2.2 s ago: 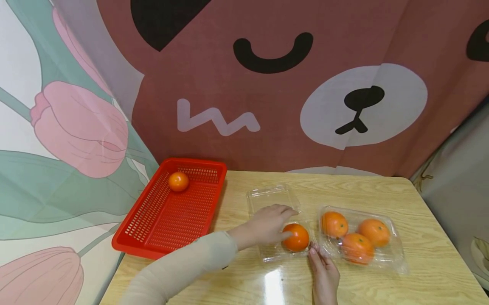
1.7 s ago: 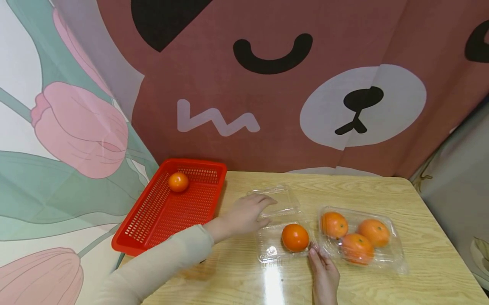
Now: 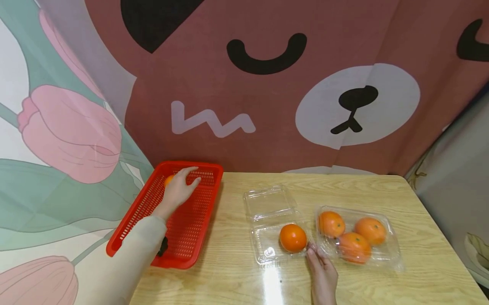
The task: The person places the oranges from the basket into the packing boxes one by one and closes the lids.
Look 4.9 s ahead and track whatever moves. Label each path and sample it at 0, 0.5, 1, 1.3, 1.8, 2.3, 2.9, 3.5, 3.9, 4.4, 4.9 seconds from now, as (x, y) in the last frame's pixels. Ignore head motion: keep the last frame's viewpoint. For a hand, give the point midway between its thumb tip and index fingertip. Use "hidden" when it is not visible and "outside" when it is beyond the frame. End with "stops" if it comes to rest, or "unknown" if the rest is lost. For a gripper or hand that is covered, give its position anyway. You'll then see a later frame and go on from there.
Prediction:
orange: (170, 182) (170, 182) (175, 184) (175, 184) (177, 188) (178, 185) (185, 177) (200, 175) (210, 180) (227, 192) (245, 204)
left hand: (201, 173) (183, 170) (172, 174) (172, 176) (181, 183) (182, 179) (189, 170) (205, 171) (215, 175) (234, 188) (253, 204)

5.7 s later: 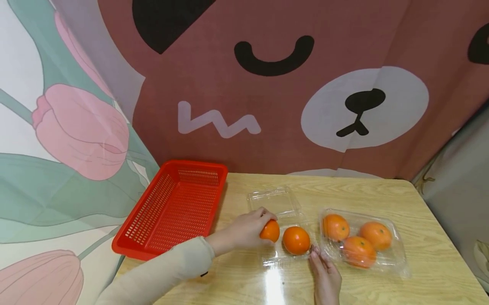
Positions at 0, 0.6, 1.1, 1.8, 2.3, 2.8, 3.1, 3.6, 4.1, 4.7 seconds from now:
left hand: (277, 234) (281, 241) (282, 240) (283, 236) (286, 221) (278, 202) (273, 193) (260, 191) (257, 195) (255, 186)

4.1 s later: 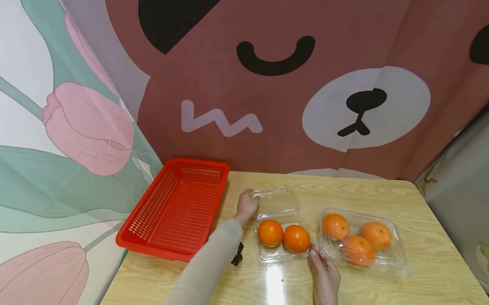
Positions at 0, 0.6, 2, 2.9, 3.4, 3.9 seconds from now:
small clear plastic clamshell box: (280, 225) (280, 222) (284, 234) stops
left hand: (258, 193) (256, 184) (270, 236) (264, 244) (252, 240) (259, 252)

